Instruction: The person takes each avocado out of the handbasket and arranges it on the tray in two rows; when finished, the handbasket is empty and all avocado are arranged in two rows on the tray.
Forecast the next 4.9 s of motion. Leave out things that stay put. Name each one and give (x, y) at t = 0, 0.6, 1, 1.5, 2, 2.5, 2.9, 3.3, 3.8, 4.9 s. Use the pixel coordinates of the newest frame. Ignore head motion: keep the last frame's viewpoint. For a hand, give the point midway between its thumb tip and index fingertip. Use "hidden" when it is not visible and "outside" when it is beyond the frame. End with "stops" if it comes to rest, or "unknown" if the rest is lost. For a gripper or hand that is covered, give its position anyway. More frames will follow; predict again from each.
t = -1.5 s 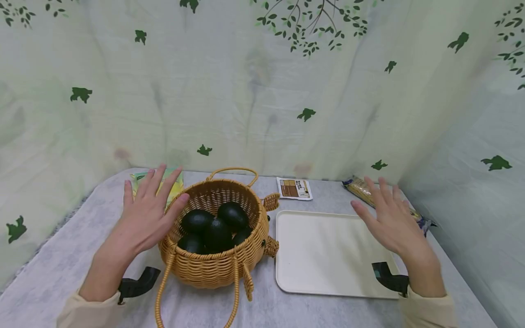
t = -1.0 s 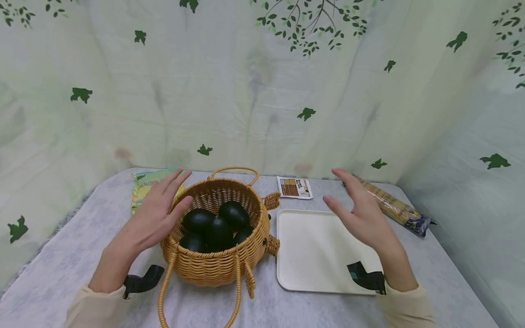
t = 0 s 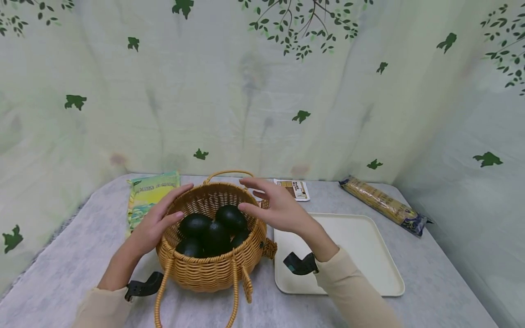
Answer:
dark green avocado: (215, 238) (215, 238) (215, 238) (215, 238) (213, 234) (213, 233) (207, 231) (203, 229) (206, 232) (237, 223)
right hand: (233, 194) (204, 200) (192, 203) (193, 220) (198, 231) (197, 235) (191, 229) (190, 224) (198, 224) (235, 217)

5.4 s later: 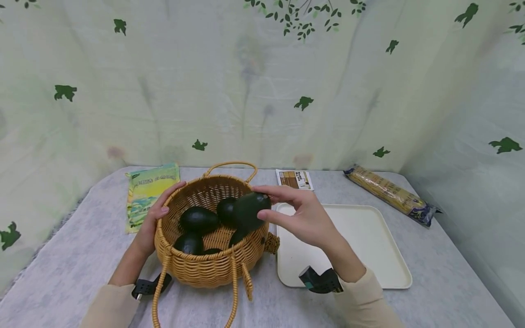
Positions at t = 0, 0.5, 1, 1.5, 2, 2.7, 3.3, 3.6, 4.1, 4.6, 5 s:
dark green avocado: (251, 210) (268, 203) (283, 199) (286, 206) (288, 215) stops
right hand: (251, 204) (267, 194) (279, 188) (279, 195) (278, 202) (278, 201) (279, 208) (277, 209) (279, 202) (274, 186) (255, 183)

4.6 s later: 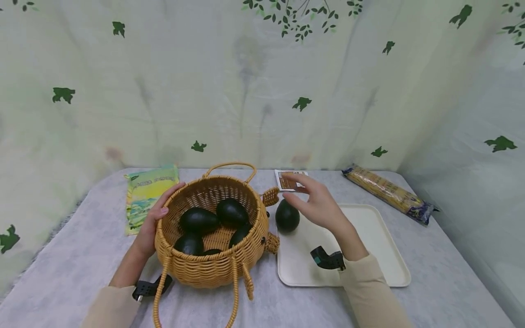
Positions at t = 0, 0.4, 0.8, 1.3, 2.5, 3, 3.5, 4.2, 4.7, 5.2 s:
dark green avocado: (199, 220) (199, 220) (199, 220) (199, 220) (199, 220) (197, 220) (199, 220) (202, 225) (206, 227) (208, 229)
right hand: (274, 186) (255, 183) (227, 182) (205, 187) (180, 208) (180, 218) (187, 219) (189, 221) (191, 224) (193, 230)

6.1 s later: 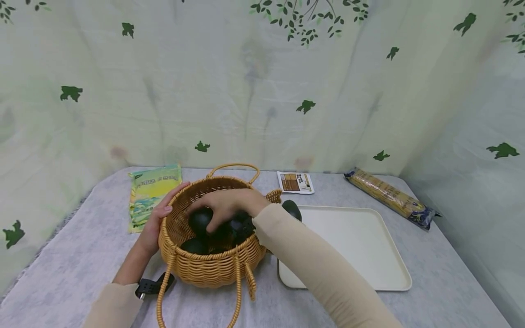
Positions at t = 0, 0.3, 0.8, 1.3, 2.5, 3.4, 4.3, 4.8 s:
dark green avocado: (205, 222) (198, 221) (203, 216) (208, 215) (228, 218) (243, 216) (270, 217) (287, 215)
right hand: (189, 223) (182, 220) (184, 215) (188, 210) (211, 210) (233, 205) (260, 208) (275, 208)

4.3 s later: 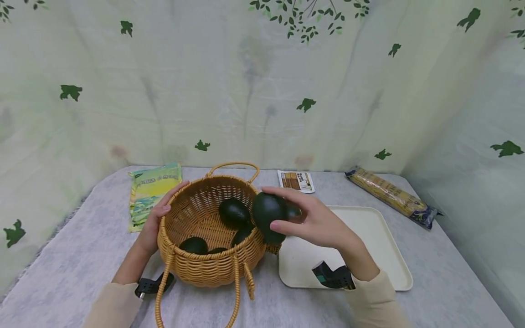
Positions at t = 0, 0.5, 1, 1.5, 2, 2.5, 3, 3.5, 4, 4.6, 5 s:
dark green avocado: (269, 217) (286, 214) (299, 209) (312, 204) (316, 205) (316, 209) (314, 212) stops
right hand: (259, 208) (274, 207) (288, 202) (300, 197) (303, 198) (304, 200) (302, 204) (302, 204) (305, 202) (303, 194) (290, 189)

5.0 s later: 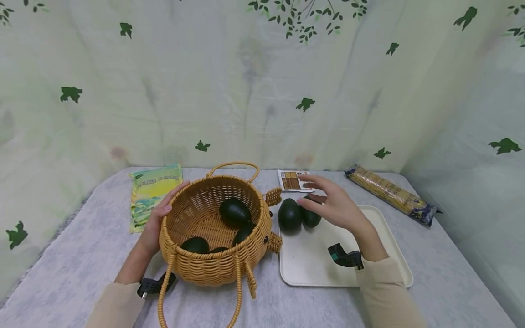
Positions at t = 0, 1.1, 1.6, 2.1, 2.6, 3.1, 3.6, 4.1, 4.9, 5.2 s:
right hand: (290, 188) (232, 187) (213, 196) (197, 208) (185, 219) (184, 229) (186, 223) (179, 225) (181, 233) (185, 241)

